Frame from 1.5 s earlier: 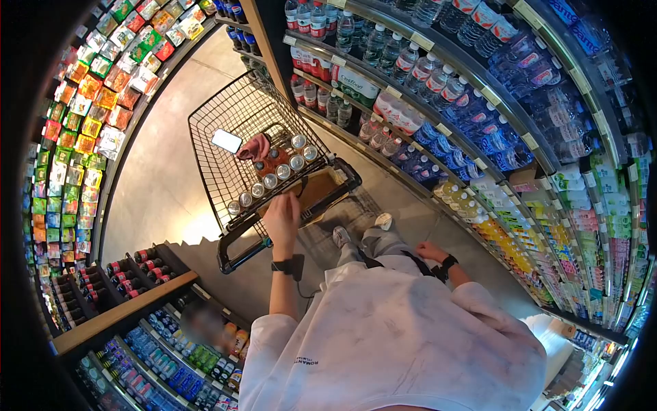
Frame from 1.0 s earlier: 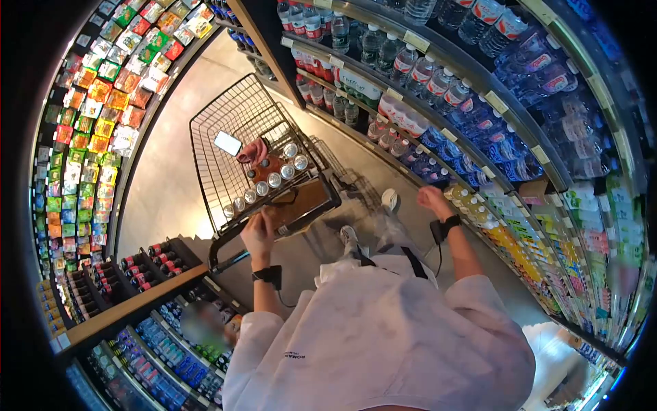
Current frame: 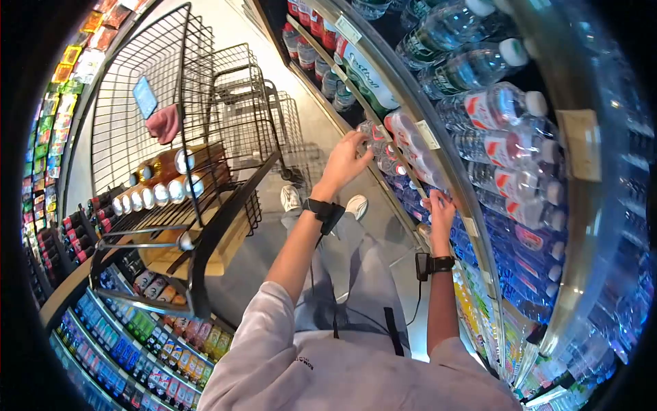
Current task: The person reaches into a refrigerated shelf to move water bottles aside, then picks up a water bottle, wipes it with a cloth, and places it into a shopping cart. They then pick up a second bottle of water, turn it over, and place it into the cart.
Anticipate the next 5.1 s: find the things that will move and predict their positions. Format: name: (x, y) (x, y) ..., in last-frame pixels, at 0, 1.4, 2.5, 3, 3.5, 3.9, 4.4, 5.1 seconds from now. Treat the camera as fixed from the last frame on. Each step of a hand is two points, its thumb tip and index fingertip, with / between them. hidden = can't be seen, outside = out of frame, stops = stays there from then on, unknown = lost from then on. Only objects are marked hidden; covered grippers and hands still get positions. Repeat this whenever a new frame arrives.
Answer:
left hand: (371, 149)/(369, 138) (423, 150)/(412, 116) (423, 147)/(407, 117) (408, 158)/(395, 127) (419, 151)/(403, 122) (425, 145)/(408, 112) (412, 152)/(400, 121) (227, 322)/(230, 304)
right hand: (434, 191)/(436, 188) (437, 184)/(448, 182) (444, 181)/(440, 184) (429, 192)/(424, 196) (438, 187)/(433, 192) (443, 180)/(444, 183) (444, 181)/(444, 181) (391, 235)/(387, 234)

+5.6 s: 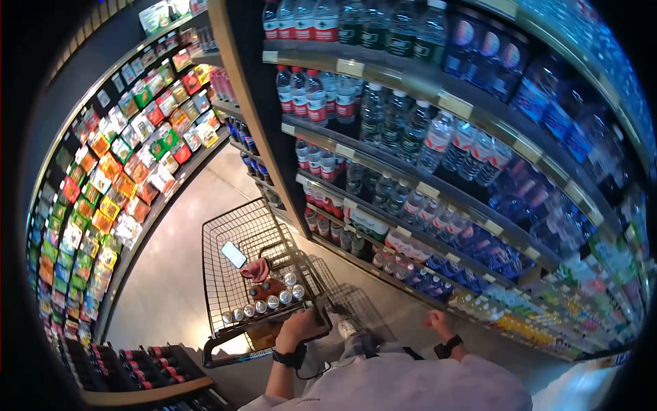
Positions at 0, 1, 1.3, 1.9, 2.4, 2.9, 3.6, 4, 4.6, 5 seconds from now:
black wire shopping cart: (255, 275) (259, 282) (258, 277) (259, 268) (258, 264) (252, 262) (253, 260) (255, 259) (246, 259) (246, 259)
clear water bottle with red-and-white label: (436, 141) (436, 141) (436, 141) (436, 141) (436, 141) (436, 139) (435, 167) (431, 197) (330, 246) (308, 239)
left hand: (327, 329)/(318, 310) (245, 365)/(234, 351) (238, 360)/(230, 357) (241, 345)/(231, 341) (235, 337)/(226, 327) (253, 333)/(236, 325) (256, 327)/(244, 322) (254, 322)/(245, 305) (290, 298)/(265, 243) (316, 306)/(265, 236)
right hand: (429, 314)/(426, 313) (326, 368)/(327, 343) (296, 353)/(301, 338) (307, 288)/(316, 281) (435, 148)/(465, 138) (435, 145)/(459, 131) (423, 169)/(447, 155) (417, 199)/(443, 180) (338, 212)/(296, 227) (319, 211)/(264, 230)

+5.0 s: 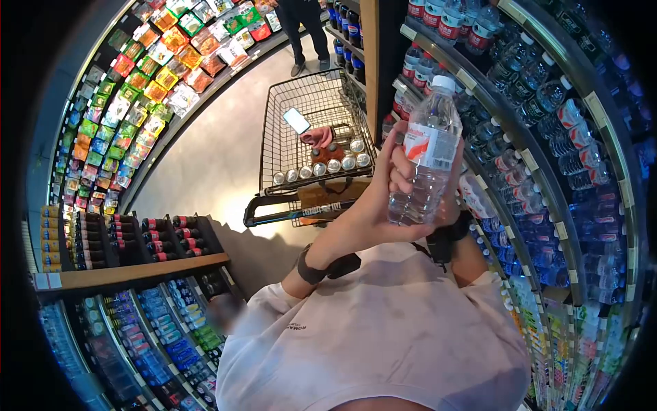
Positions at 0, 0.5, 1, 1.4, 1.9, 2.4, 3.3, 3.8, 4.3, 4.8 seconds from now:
clear water bottle with red-and-white label: (427, 154) (442, 172) (405, 180) (357, 172) (336, 188) (332, 187) (442, 126) (344, 161) (290, 204) (313, 218)
left hand: (428, 236)/(396, 133) (426, 260)/(407, 148) (386, 250)/(347, 150) (339, 241)/(307, 158) (318, 247)/(283, 169) (318, 248)/(281, 168) (449, 181)/(427, 104) (376, 171)/(332, 144) (305, 196)/(286, 201) (324, 199)/(308, 212)
right hand: (461, 131)/(395, 125) (472, 150)/(408, 157) (412, 148)/(353, 139) (349, 155)/(333, 129) (319, 174)/(293, 144) (302, 175)/(287, 145) (479, 94)/(420, 87) (370, 160)/(347, 131) (310, 125)/(310, 128) (320, 141)/(316, 142)

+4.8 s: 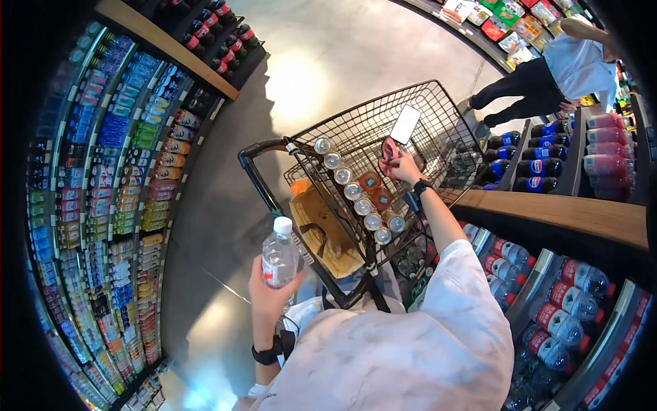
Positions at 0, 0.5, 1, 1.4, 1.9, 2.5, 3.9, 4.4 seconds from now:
clear water bottle with red-and-white label: (280, 255) (279, 231) (318, 281) (350, 309) (350, 388) outside (443, 227) (404, 193)
pink and black cloth: (391, 152) (365, 176) (332, 268) (370, 356) (376, 400) hidden (407, 327) (398, 334)
left hand: (302, 274)/(280, 256) (297, 264)/(276, 240) (308, 324)/(307, 279) (320, 355)/(336, 301) (353, 400)/(368, 373) outside (439, 250)/(454, 213) (412, 199)/(416, 193)
right hand: (391, 169)/(389, 163) (374, 186)/(373, 167) (304, 282)/(323, 260) (336, 374)/(390, 335) outside/(387, 388) (345, 407)/(354, 401) (424, 337)/(435, 319) (410, 341)/(418, 330)

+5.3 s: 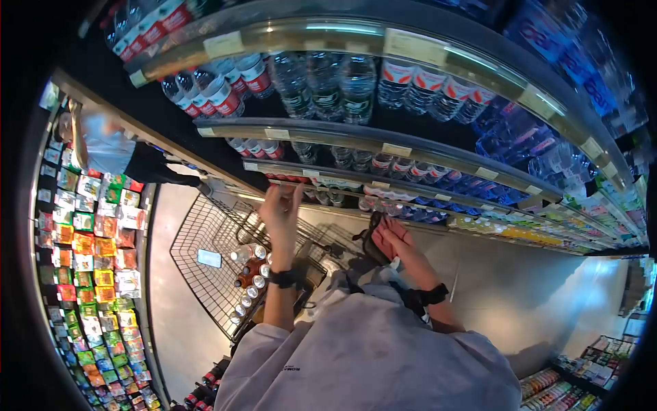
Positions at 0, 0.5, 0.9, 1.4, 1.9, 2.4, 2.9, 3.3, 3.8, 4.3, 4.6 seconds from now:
pink and black cloth: (382, 237) (467, 227) (481, 219) (500, 197) (411, 210) (293, 187) (322, 150) (361, 147) (385, 187) (393, 189) (387, 185)
clear water bottle with red-and-white label: (450, 98) (450, 98) (454, 103) (457, 146) (379, 206) (337, 177) (329, 185) (377, 181) (401, 205) (402, 186) (399, 191)
left hand: (298, 188)/(293, 193) (473, 100)/(462, 78) (483, 98)/(471, 83) (491, 160)/(489, 134) (416, 220)/(392, 188) (335, 261)/(269, 202) (333, 259)/(295, 220) (388, 255)/(357, 207) (367, 305)/(391, 229) (373, 254)/(368, 199) (368, 270)/(375, 206)
right hand: (387, 229)/(381, 217) (475, 223)/(468, 210) (490, 214)/(482, 201) (505, 210)/(504, 197) (379, 247)/(395, 187) (332, 228)/(331, 177) (356, 157)/(336, 129) (427, 147)/(403, 118) (412, 275)/(424, 149) (419, 237)/(443, 141) (404, 249)/(433, 146)

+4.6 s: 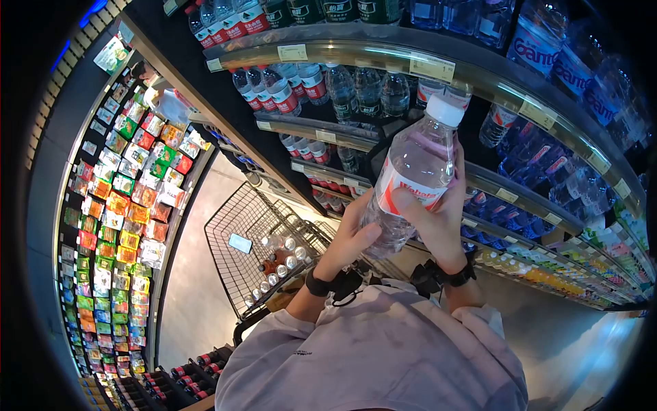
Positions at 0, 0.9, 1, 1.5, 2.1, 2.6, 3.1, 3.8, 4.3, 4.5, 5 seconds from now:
pink and black cloth: (390, 149) (367, 150) (365, 152) (370, 154) (393, 150) (404, 166) (442, 191) (344, 206) (339, 211) (338, 213) (344, 217)
clear water bottle with red-and-white label: (413, 180) (394, 182) (392, 183) (395, 182) (412, 186) (425, 187) (413, 169) (311, 194) (280, 203) (278, 204) (282, 200)
left hand: (374, 228)/(392, 189) (357, 234)/(377, 194) (356, 236)/(377, 194) (360, 235)/(380, 195) (382, 233)/(392, 193) (410, 237)/(385, 200) (390, 203)/(400, 191) (309, 179)/(312, 160) (231, 192)/(269, 162) (229, 193)/(262, 160) (232, 190)/(271, 160)
right hand: (397, 193)/(429, 130) (370, 205)/(410, 130) (368, 208)/(408, 131) (377, 206)/(409, 132) (392, 200)/(423, 135) (481, 186)/(440, 159) (404, 205)/(435, 154) (340, 240)/(343, 189) (326, 244)/(340, 201) (325, 247)/(339, 200) (319, 259)/(332, 196)

